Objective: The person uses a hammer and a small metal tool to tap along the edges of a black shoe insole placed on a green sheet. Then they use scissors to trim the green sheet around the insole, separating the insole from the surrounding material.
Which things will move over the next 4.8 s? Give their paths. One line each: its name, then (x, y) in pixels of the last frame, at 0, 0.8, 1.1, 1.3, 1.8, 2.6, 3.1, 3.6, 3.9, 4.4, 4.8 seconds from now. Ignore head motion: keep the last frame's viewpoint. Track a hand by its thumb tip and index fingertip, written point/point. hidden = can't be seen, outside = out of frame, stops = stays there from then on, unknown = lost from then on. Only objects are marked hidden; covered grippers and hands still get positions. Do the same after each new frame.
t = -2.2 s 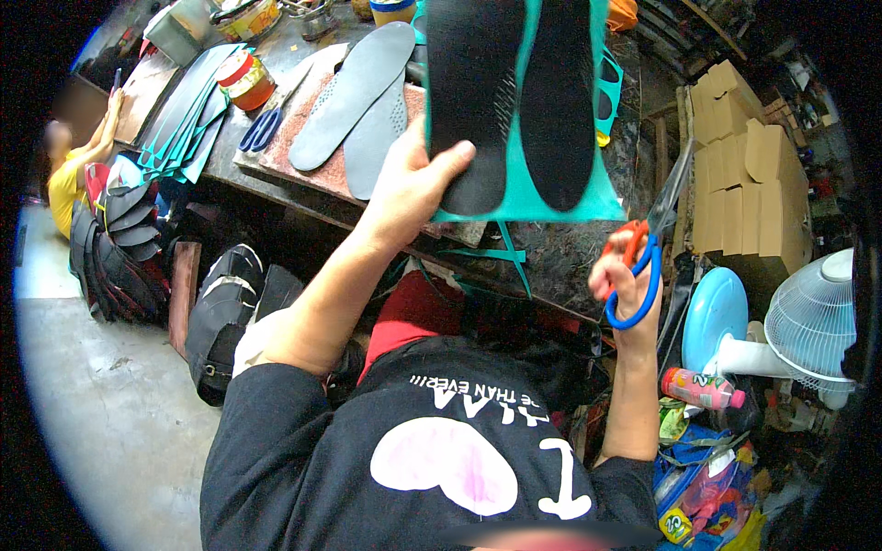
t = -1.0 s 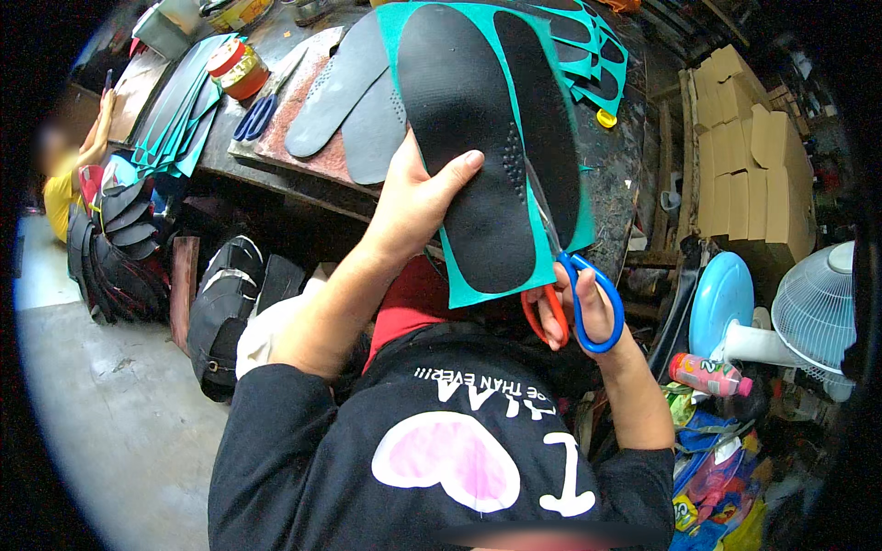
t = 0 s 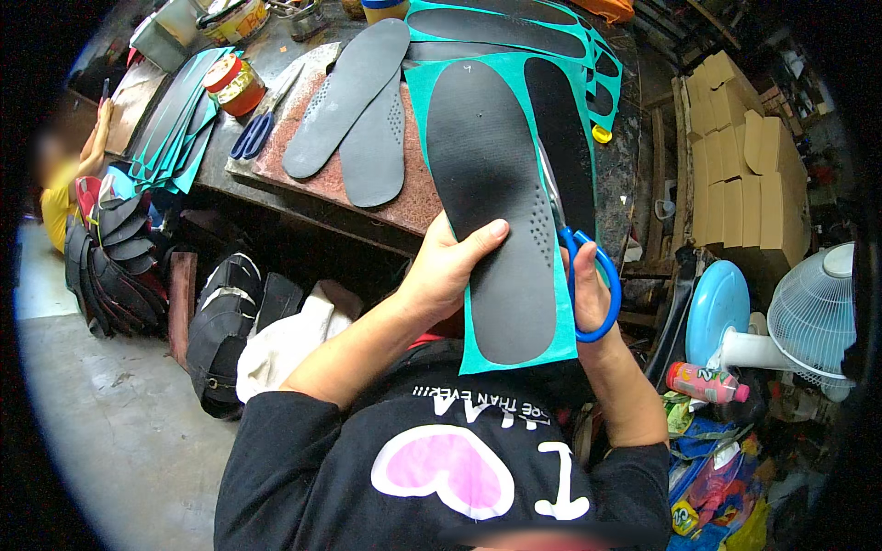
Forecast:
red and blue handled scissors: (562, 227) (560, 146) (561, 183) (574, 210) (541, 257) (555, 264) (564, 264) (561, 265) (560, 258) (560, 262) (560, 252)
black perforated insole: (495, 204) (498, 218) (452, 160) (468, 159) (410, 111) (449, 140) (462, 155) (459, 167) (473, 173) (470, 179) (482, 192)
black insole on green sheet: (566, 145) (574, 117) (562, 187) stops
green sheet border offcut: (473, 361) (454, 366) (468, 311) (476, 291) (516, 212) (532, 256) (484, 298) (486, 329) (473, 340) (462, 346) (474, 355)
left hand: (504, 223)/(507, 202) (503, 230)/(512, 217) (435, 155)/(454, 149) (497, 222)/(502, 182) (478, 192)/(469, 168) (500, 230)/(499, 196) (474, 205)/(479, 170) (477, 199)/(462, 158) (483, 204)/(466, 158) (486, 212)/(470, 164) (474, 197)/(460, 140)
right hand: (596, 241)/(522, 248) (589, 147)/(522, 180) (558, 219)/(534, 223) (535, 263)/(539, 235) (576, 311)/(519, 281) (598, 304)/(526, 314) (599, 298)/(524, 299) (596, 300)/(524, 315) (598, 296)/(514, 279) (589, 298)/(527, 307) (586, 293)/(528, 285)

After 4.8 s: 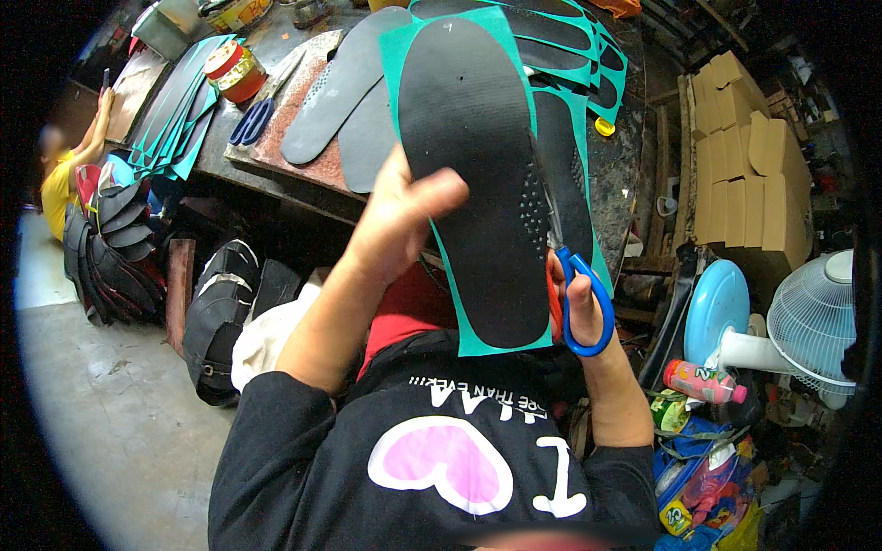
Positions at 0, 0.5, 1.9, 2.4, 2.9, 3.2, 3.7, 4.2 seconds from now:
red and blue handled scissors: (560, 242) (584, 256) (581, 205) (579, 217) (581, 241) (547, 243) (560, 250) (559, 257)
black perforated insole: (481, 179) (504, 210) (466, 244) (439, 255) (404, 214) (363, 141) (365, 126) (383, 117)
green sheet border offcut: (469, 344) (491, 392) (482, 84) (487, 106) (500, 115) (507, 100) (544, 143) (548, 179)
left hand: (472, 183)/(460, 127) (492, 179)/(465, 128) (484, 198)/(485, 148) (462, 223)/(476, 171) (372, 131)/(437, 127) (444, 171)/(434, 133) (457, 169)/(447, 138) (470, 189)/(465, 157)
right hand: (585, 285)/(526, 276) (602, 273)/(518, 234) (634, 249)/(536, 254) (634, 257)/(539, 266) (631, 272)/(564, 294) (580, 283)/(536, 282) (614, 287)/(543, 298) (602, 288)/(537, 306)

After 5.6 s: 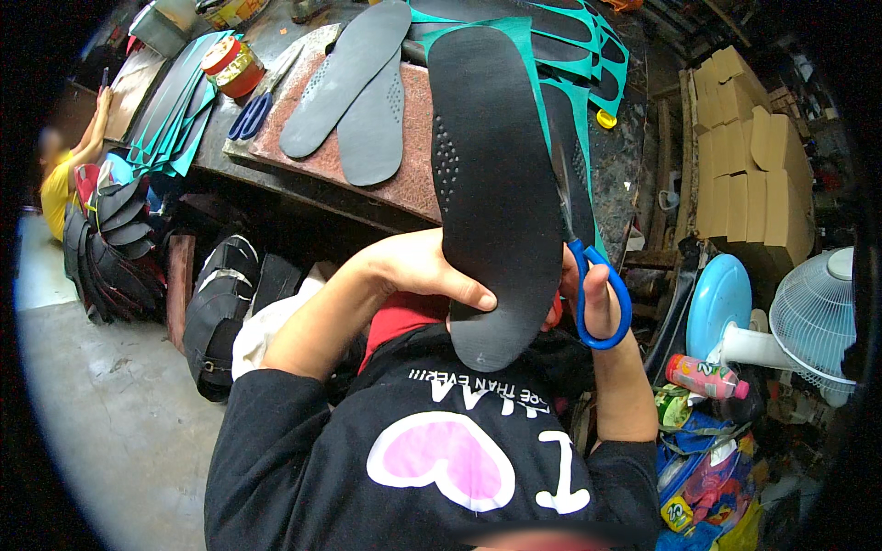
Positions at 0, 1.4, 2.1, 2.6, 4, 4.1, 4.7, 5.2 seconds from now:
red and blue handled scissors: (571, 240) (579, 184) (578, 222) (540, 220) (559, 234) (566, 228) (566, 225) (567, 241)
black perforated insole: (496, 193) (466, 229) (409, 228) (352, 189) (399, 211) (427, 217) (392, 185) (358, 137)
green sheet border offcut: (521, 34) (502, 69) (494, 246) (485, 251) (491, 254) (498, 256) (490, 255) (491, 259)
left hand: (485, 313)/(507, 267) (496, 144)/(505, 138) (445, 138)/(480, 137) (460, 159)/(431, 97) (454, 163)/(467, 146) (484, 192)/(495, 163) (476, 192)/(491, 197) (457, 174)/(458, 188)
right hand: (606, 275)/(526, 256) (637, 227)/(539, 237) (629, 253)/(560, 282) (578, 254)/(529, 268) (615, 274)/(533, 291) (618, 268)/(537, 283) (616, 280)/(529, 271) (617, 286)/(545, 297)

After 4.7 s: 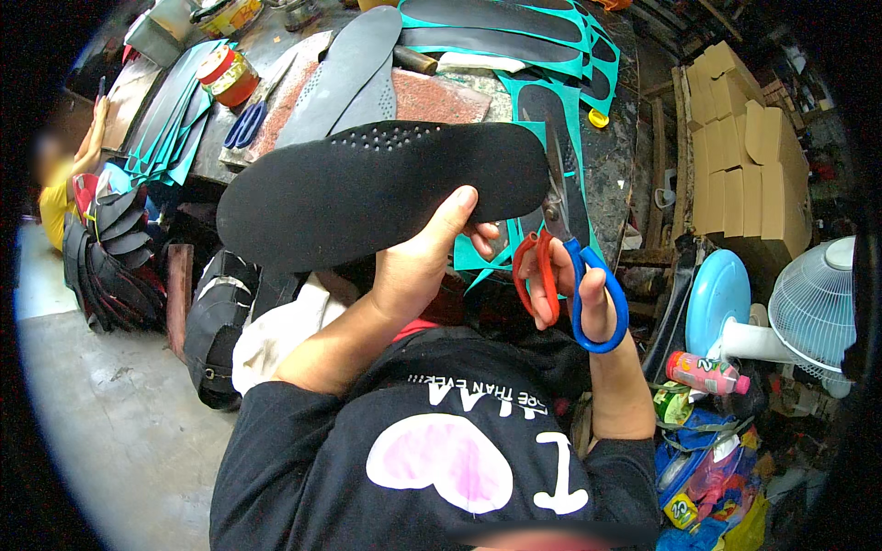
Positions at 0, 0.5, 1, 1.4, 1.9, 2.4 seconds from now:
red and blue handled scissors: (558, 225) (560, 241) (550, 253) (566, 245) (640, 239) (706, 263)
black perforated insole: (383, 190) (350, 144) (342, 122) (305, 86) (312, 91) (312, 91)
black insole on green sheet: (564, 158) (564, 158) (564, 158) (564, 158) (564, 158) (584, 238)
left hand: (468, 195)/(483, 199) (449, 178)/(451, 192) (435, 179)/(428, 178) (351, 141)/(327, 108) (540, 159)/(582, 147) (585, 114)/(589, 105)
right hand: (609, 277)/(523, 272) (610, 284)/(540, 297) (598, 291)/(539, 303) (600, 278)/(554, 291) (616, 262)/(629, 267) (681, 275)/(678, 271)

